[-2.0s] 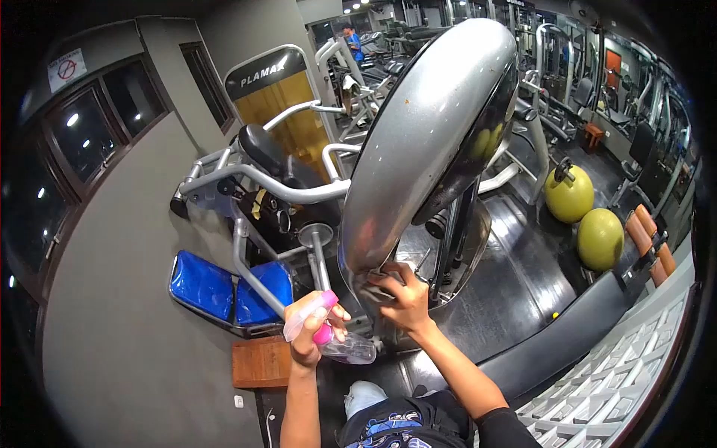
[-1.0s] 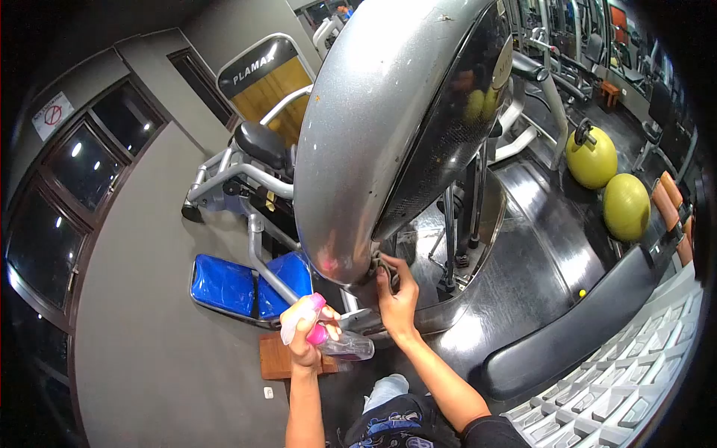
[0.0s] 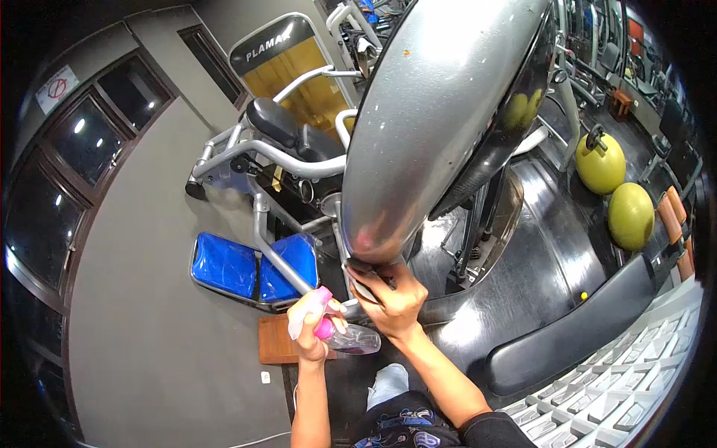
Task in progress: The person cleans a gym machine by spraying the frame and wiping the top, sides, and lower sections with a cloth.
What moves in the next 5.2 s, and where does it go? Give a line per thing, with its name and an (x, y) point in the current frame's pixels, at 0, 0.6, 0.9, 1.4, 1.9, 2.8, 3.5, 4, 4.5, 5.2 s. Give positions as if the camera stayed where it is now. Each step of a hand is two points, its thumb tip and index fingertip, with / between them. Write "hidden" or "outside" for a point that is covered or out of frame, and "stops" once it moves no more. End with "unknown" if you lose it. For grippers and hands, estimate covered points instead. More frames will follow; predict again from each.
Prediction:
clear spray bottle with pink nozzle: (335, 332) (328, 325) (307, 312) (296, 306) (295, 301) (338, 298) (351, 294) (337, 300) (316, 310) (311, 306)
gray cleaning cloth: (367, 280) (375, 272) (374, 283) (368, 284) (379, 290) (402, 286) (405, 289) (405, 291) (381, 298) (379, 291)
left hand: (313, 309)/(331, 298) (310, 297)/(329, 295) (295, 288)/(318, 287) (300, 283)/(316, 286) (298, 279)/(314, 282) (337, 279)/(352, 280) (345, 278)/(360, 281) (337, 283)/(350, 285) (317, 294)/(329, 298) (318, 292)/(329, 295)
right hand: (355, 283)/(354, 270) (368, 281)/(362, 262) (365, 284)/(360, 265) (367, 283)/(360, 268) (380, 288)/(380, 281) (413, 268)/(421, 259) (410, 278)/(416, 272) (402, 290)/(410, 284) (375, 294)/(381, 284) (377, 295)/(377, 282)

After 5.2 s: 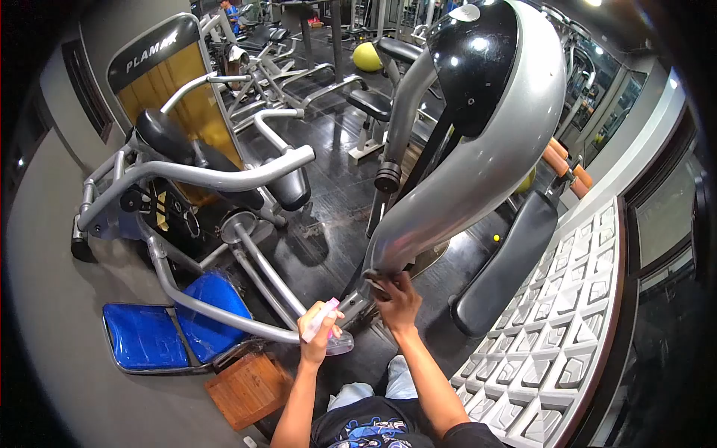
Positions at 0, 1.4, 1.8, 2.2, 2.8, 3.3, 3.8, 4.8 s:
clear spray bottle with pink nozzle: (328, 334) (369, 321) (374, 330) (365, 326) (335, 313) (319, 307) (319, 308) (329, 315)
gray cleaning cloth: (379, 286) (405, 277) (402, 285) (401, 285) (394, 290) (377, 292) (371, 298) (350, 333)
left hand: (332, 312)/(339, 312) (375, 299)/(377, 305) (374, 309)/(376, 311) (368, 301)/(371, 308) (346, 294)/(348, 300) (332, 290)/(334, 295) (332, 292)/(334, 297) (342, 299)/(343, 307)
right hand: (376, 291)/(376, 276) (410, 263)/(405, 258) (405, 269)/(399, 264) (396, 285)/(401, 280) (389, 287)/(404, 283) (368, 290)/(381, 288) (364, 298)/(376, 295) (361, 315)/(368, 309)

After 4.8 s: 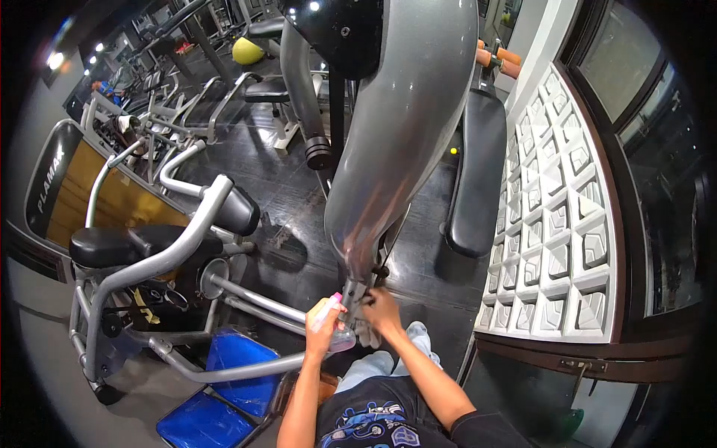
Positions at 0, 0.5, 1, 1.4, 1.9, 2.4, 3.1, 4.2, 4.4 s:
clear spray bottle with pink nozzle: (334, 327) (320, 338) (320, 338) (321, 335) (349, 328) (377, 305) (382, 303) (379, 316) (377, 315)
gray cleaning cloth: (365, 325) (358, 294) (360, 288) (357, 289) (395, 307) (424, 296) (405, 267) (389, 290) (387, 289)
left hand: (336, 306)/(342, 311) (322, 316)/(327, 321) (323, 317)/(327, 321) (325, 316)/(330, 319) (356, 309)/(359, 312) (387, 288)/(382, 295) (387, 283)/(381, 289) (375, 293)/(370, 286) (372, 293)/(369, 287)
right hand: (365, 303)/(368, 293) (362, 293)/(368, 287) (359, 287)/(375, 284) (355, 287)/(366, 284) (404, 299)/(397, 296) (427, 286)/(421, 280) (403, 261)/(401, 255) (396, 291)/(385, 276) (395, 292)/(381, 277)

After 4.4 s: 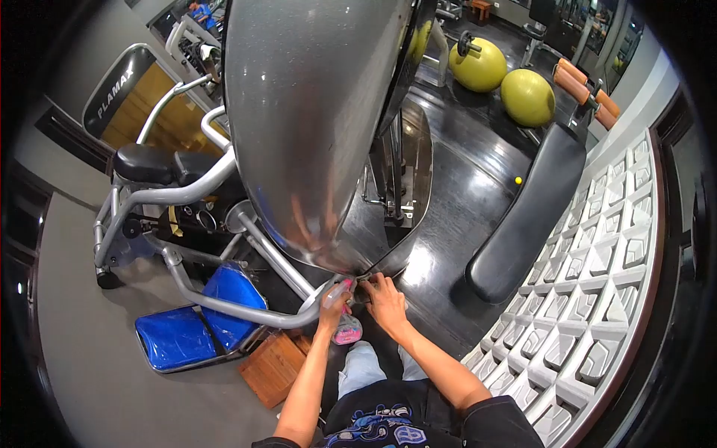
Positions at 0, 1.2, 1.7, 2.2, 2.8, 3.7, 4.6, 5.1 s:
clear spray bottle with pink nozzle: (344, 315) (329, 306) (327, 303) (327, 307) (326, 307) (340, 309) (346, 314) (351, 315)
gray cleaning cloth: (363, 296) (364, 298) (379, 284) (373, 294) (383, 281) (377, 283) (391, 274) (382, 281)
left hand: (348, 293)/(351, 286) (349, 288)/(351, 282) (347, 292)/(344, 292) (346, 296)/(353, 289) (344, 298)/(351, 288) (353, 302)/(352, 303) (359, 309)/(355, 312) (365, 307)/(361, 312)
right hand: (370, 302)/(362, 283) (375, 285)/(360, 281) (376, 284)/(382, 282) (385, 279)/(373, 277) (383, 275)/(390, 273) (369, 286)/(375, 285) (383, 279)/(392, 278) (373, 286)/(379, 284)

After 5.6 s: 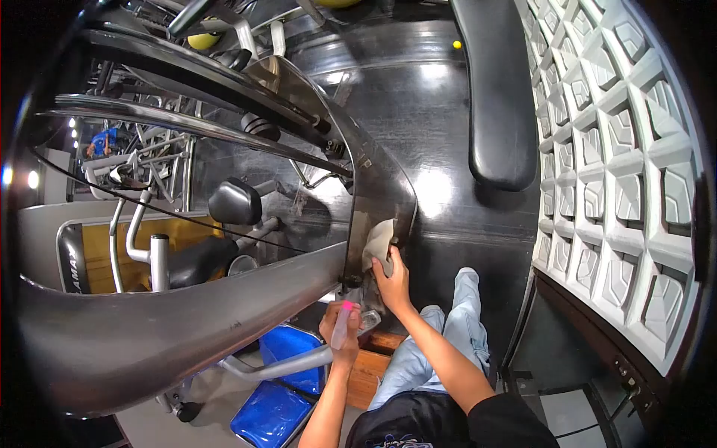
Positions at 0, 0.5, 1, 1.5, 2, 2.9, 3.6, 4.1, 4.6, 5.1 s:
clear spray bottle with pink nozzle: (352, 323) (354, 320) (358, 323) (359, 323) (363, 291) (369, 282) stops
gray cleaning cloth: (379, 245) (378, 247) (365, 246) (370, 232) (375, 212) (398, 222) (400, 203) (397, 204) (388, 185) (387, 211)
left hand: (353, 311)/(354, 309) (352, 303)/(352, 302) (350, 298)/(348, 286) (350, 296)/(347, 285) (352, 258)/(359, 259) (360, 250)/(366, 248) (357, 251)/(367, 250) (355, 247)/(367, 246) stops
right hand: (373, 259)/(382, 245) (372, 260)/(381, 244) (361, 261)/(368, 243) (362, 243)/(372, 226) (374, 219)/(381, 207) (397, 212)/(404, 207) (396, 192)/(404, 188) (391, 197)/(399, 190) (382, 176)/(389, 167) (378, 198)/(389, 188)

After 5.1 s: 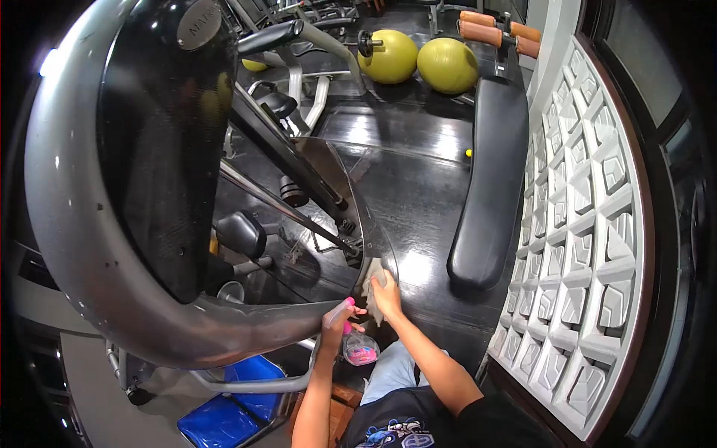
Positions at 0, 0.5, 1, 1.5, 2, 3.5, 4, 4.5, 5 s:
clear spray bottle with pink nozzle: (352, 335) (353, 323) (355, 304) (370, 289) (370, 290) (373, 266) stops
gray cleaning cloth: (375, 287) (379, 290) (381, 276) (381, 259) (377, 254) (374, 230) (388, 264) (389, 267) (382, 246)
left hand: (349, 307)/(357, 305) (353, 297)/(359, 294) (350, 274)/(358, 271) (355, 265)/(359, 263) (355, 267)/(359, 268) (352, 258)/(363, 255) (354, 257)/(366, 258) (354, 259)/(364, 257) (348, 260)/(362, 259)
right hand: (371, 276)/(381, 270) (372, 280)/(379, 272) (372, 268)/(376, 265) (374, 255)/(378, 249) (373, 256)/(377, 247) (376, 229)/(377, 223) (385, 255)/(389, 250) (385, 262)/(387, 256) (378, 239)/(380, 233)

